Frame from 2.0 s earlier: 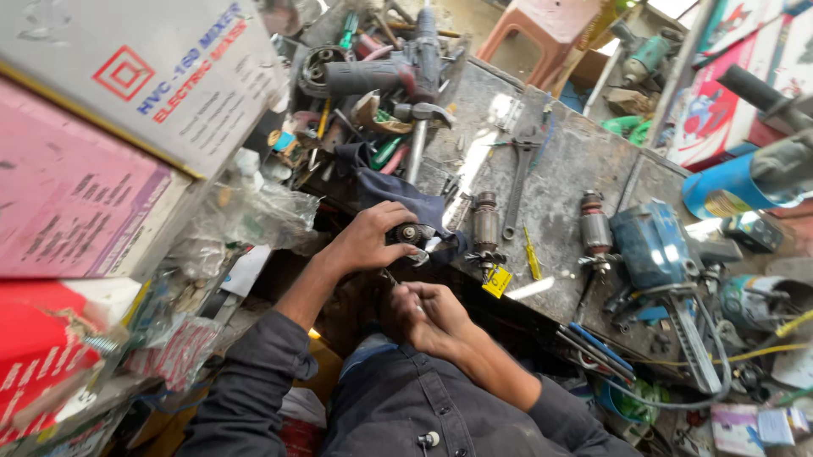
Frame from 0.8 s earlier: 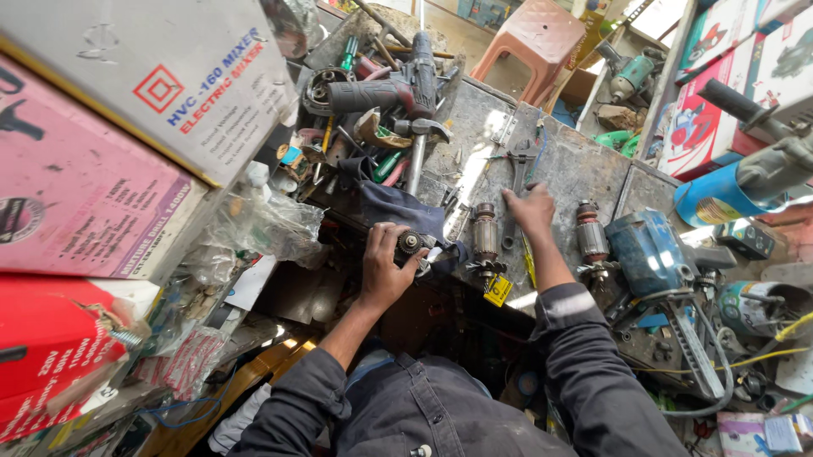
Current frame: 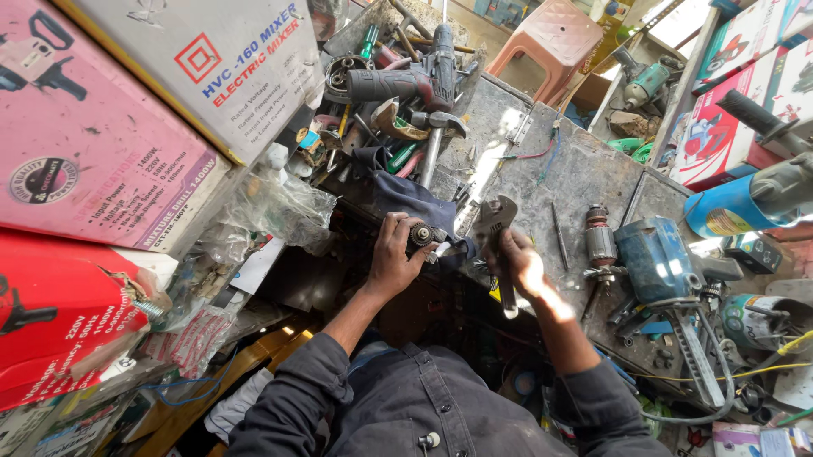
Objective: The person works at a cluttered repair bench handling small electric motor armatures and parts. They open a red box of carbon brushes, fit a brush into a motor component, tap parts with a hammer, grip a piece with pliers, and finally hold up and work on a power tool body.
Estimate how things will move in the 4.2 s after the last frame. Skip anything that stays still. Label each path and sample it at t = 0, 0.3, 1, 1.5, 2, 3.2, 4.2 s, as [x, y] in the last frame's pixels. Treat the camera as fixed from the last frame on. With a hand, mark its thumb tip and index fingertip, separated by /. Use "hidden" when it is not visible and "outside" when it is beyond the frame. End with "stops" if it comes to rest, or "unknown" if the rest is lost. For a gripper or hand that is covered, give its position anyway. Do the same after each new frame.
adjustable wrench: [500, 254] [493, 260] [481, 243] [476, 197] [477, 187] [480, 190] [472, 186]
left hand: [436, 245]/[420, 222] [434, 243]/[418, 221] [428, 244]/[416, 219] [431, 239]/[415, 213] [430, 233]/[414, 206] [436, 220]/[417, 210] [437, 220]/[415, 212]
right hand: [505, 227]/[490, 245] [479, 242]/[475, 261] [461, 237]/[459, 247] [447, 214]/[469, 222] [445, 216]/[467, 213] [459, 219]/[479, 201] [443, 216]/[469, 208]

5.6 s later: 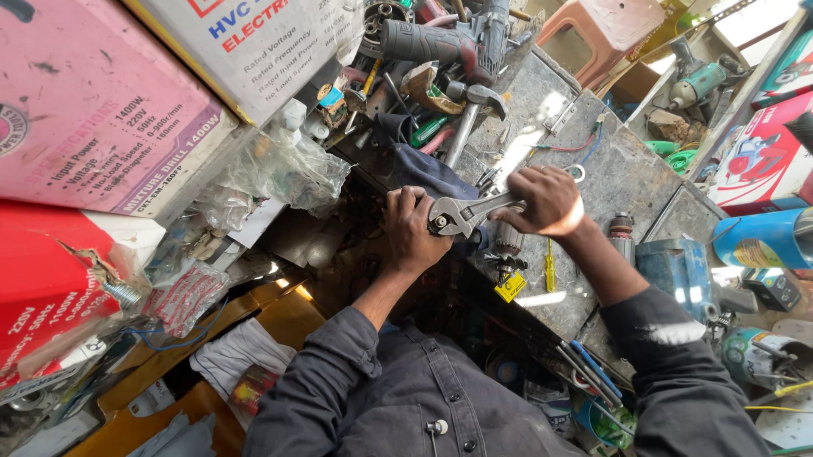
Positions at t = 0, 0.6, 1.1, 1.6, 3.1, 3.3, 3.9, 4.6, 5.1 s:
adjustable wrench: [506, 201] [499, 215] [502, 223] [497, 225] [468, 133] [444, 114] [482, 144] [464, 336] hidden
right hand: [489, 217]/[519, 199] [479, 230]/[514, 215] [477, 234]/[514, 225] [475, 233]/[511, 227] [469, 163]/[475, 159] [442, 148]/[436, 140] [472, 172]/[464, 163] [474, 354]/[468, 344] [396, 303]/[405, 301]

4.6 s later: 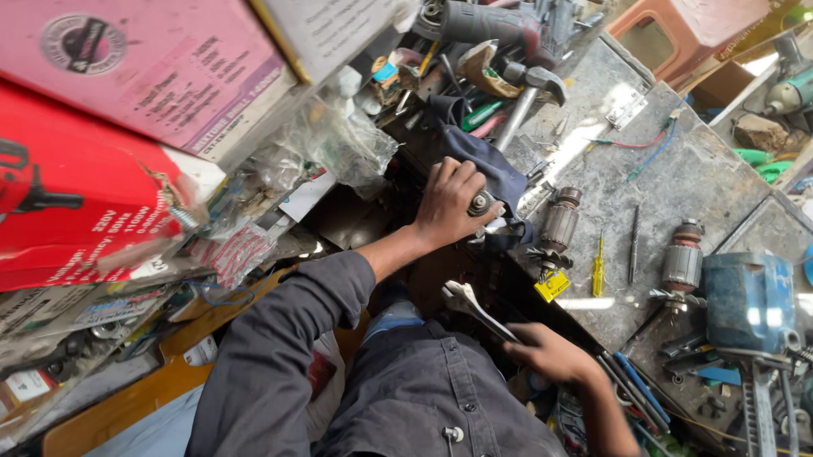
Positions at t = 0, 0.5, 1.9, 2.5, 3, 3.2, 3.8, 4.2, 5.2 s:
thin metal rod: [634, 244] [634, 244] [640, 267] [483, 290] [434, 261] [421, 250] [417, 249] [399, 240] [430, 275]
gear shaft with bearing: [479, 202] [482, 205] [473, 218] [471, 214] [466, 212] [462, 210] [465, 206] [465, 211] [464, 156]
left hand: [500, 207]/[478, 189] [503, 208]/[481, 195] [468, 238]/[485, 205] [464, 237]/[482, 207] [459, 233]/[476, 204] [457, 232]/[474, 202] [457, 229]/[479, 199] [461, 234]/[481, 206] [471, 167]/[475, 138]
right hand: [504, 346]/[499, 336] [429, 287]/[439, 286] [631, 261]/[644, 262] [497, 307]/[496, 303] [438, 274]/[438, 275] [421, 255]/[425, 259] [421, 232]/[413, 234] [413, 216]/[401, 216] [422, 259]/[427, 273]

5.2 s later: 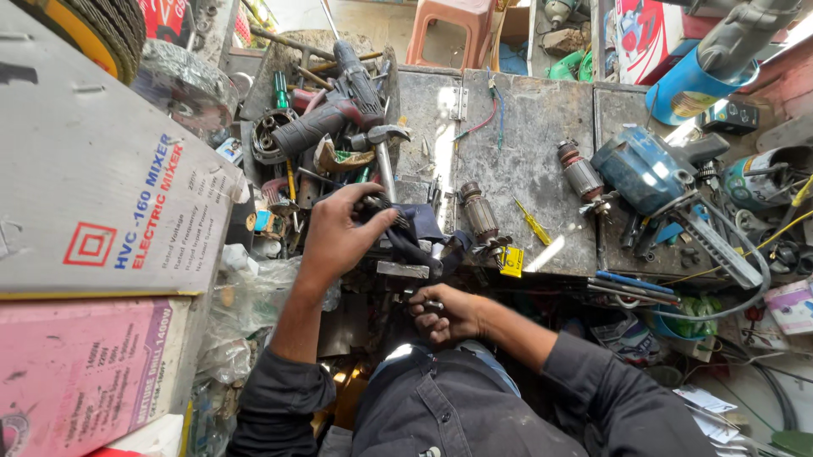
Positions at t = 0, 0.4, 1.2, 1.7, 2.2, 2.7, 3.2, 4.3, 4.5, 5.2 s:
thin metal rod: [431, 306] [426, 310] [556, 235] [544, 225] [545, 228] [548, 232] [548, 232] hidden hidden hidden
gear shaft with bearing: [379, 209] [338, 155] [515, 205] [581, 181] [558, 170] [533, 170] hidden [570, 166] stops
blue and grey power tool body with side handle: [709, 70] [709, 70] [709, 70] [709, 70] [709, 70] [709, 70] [711, 59] [712, 71] [715, 74] [708, 88]
left hand: [388, 213]/[377, 191] [330, 149]/[329, 147] [529, 223]/[516, 191] [587, 194]/[577, 174] [565, 176]/[553, 158] [546, 162]/[530, 157] [577, 152]/[558, 135] [749, 100]/[771, 58] [781, 83]/[778, 23] [777, 80]/[753, 22]
right hand: [413, 300]/[424, 308] [408, 299]/[422, 307] [567, 237]/[579, 233] [590, 220]/[597, 212] [617, 224]/[620, 220] [789, 122]/[781, 124] outside outside outside outside

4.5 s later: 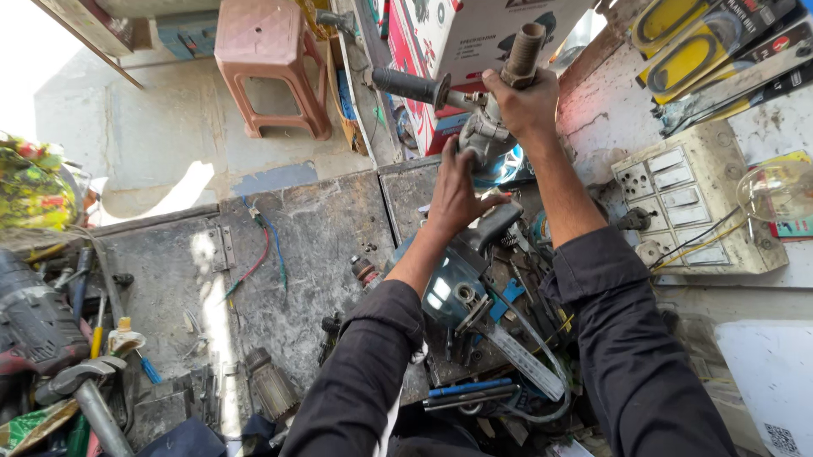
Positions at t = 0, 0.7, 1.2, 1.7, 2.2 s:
blue and grey power tool body with side handle: [492, 129] [491, 142] [494, 148] stops
left hand: [506, 196]/[475, 141] [502, 192]/[464, 128] [501, 195]/[467, 126] stops
right hand: [489, 72]/[495, 85] [497, 81]/[503, 97] [503, 90]/[507, 101] [511, 81]/[518, 98] [513, 86]/[518, 97]

